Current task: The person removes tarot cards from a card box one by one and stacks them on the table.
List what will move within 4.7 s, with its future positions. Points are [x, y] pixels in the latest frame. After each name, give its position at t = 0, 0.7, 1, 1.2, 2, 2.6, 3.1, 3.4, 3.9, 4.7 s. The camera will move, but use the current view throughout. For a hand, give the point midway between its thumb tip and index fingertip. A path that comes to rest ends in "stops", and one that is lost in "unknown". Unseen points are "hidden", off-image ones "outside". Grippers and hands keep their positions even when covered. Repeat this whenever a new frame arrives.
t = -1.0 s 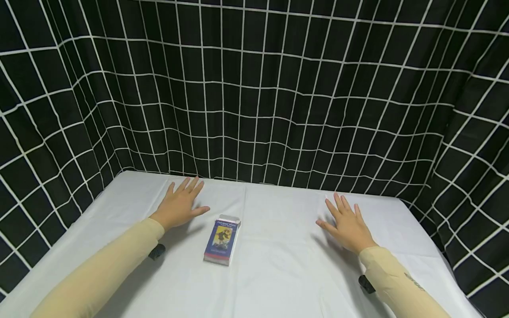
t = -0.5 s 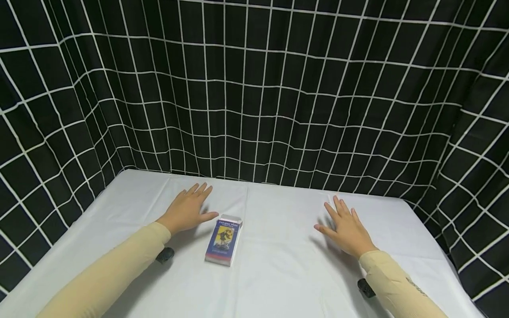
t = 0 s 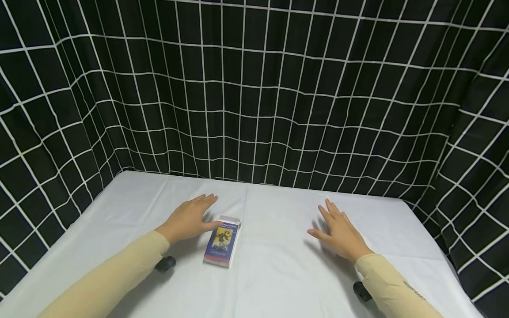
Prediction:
purple tarot card box: [222, 242] [222, 242] [222, 242] [222, 241] [223, 241] [224, 240] [229, 239] [234, 239] [238, 240] [240, 243]
left hand: [233, 205] [234, 217] [236, 221] [237, 223] [239, 226] [241, 228] [245, 231] [248, 232] [252, 233] [252, 237]
right hand: [319, 212] [315, 219] [313, 222] [313, 224] unknown

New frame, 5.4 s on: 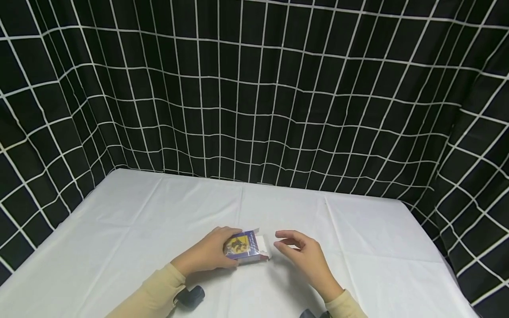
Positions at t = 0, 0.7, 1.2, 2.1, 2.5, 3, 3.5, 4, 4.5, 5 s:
purple tarot card box: [240, 246] [246, 249] [249, 250] [252, 252] [249, 251] [247, 249] [244, 245] [242, 243] stops
left hand: [253, 239] [258, 239] [263, 240] [265, 243] [263, 242] [261, 241] [258, 236] [256, 235] stops
right hand: [284, 232] [281, 238] [280, 240] [283, 243] [285, 240] [290, 235] [296, 231] [301, 230] [304, 233] [310, 236]

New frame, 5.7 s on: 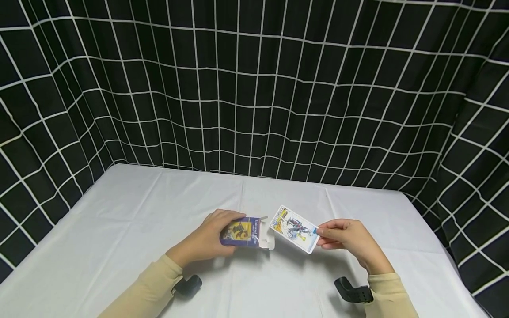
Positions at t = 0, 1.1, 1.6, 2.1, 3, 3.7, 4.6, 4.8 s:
white tarot card with knight picture: [294, 230] [297, 216] [296, 217] [296, 220] [293, 224] stops
right hand: [322, 224] [319, 222] [314, 224] [312, 226] [309, 229] [307, 232] stops

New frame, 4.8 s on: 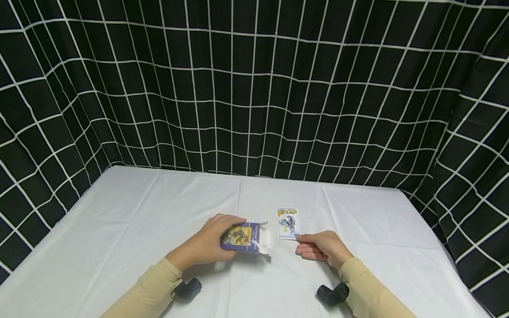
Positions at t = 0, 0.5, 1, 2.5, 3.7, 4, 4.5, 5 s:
right hand: [304, 232] [304, 233] [304, 234] [280, 226] [277, 228] [281, 224] [285, 224] [292, 222]

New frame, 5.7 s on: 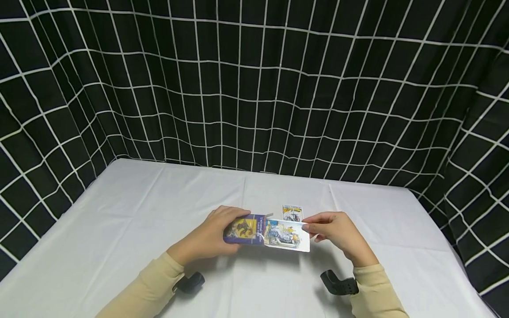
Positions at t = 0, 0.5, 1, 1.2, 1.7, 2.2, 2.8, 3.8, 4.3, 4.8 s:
blue illustrated tarot card: [286, 236] [290, 238] [291, 240] [290, 241] [295, 235] [301, 224] [301, 218] [300, 212] [299, 213] [297, 216]
right hand: [309, 218] [314, 222] [316, 228] [316, 231] [321, 229] [327, 224] [323, 221] [315, 220] [314, 221] [310, 224]

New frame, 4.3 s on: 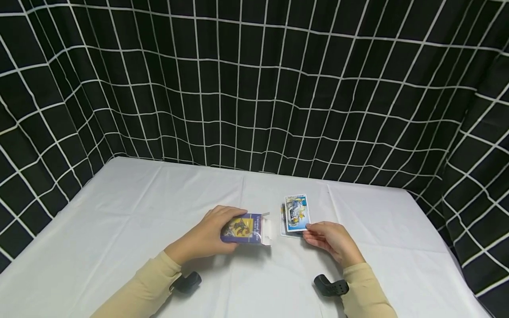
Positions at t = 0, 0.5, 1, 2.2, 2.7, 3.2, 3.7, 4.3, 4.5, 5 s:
right hand: [312, 221] [308, 224] [307, 228] [307, 231] [308, 232] [309, 233] [309, 233] [309, 233] [309, 232] [309, 227]

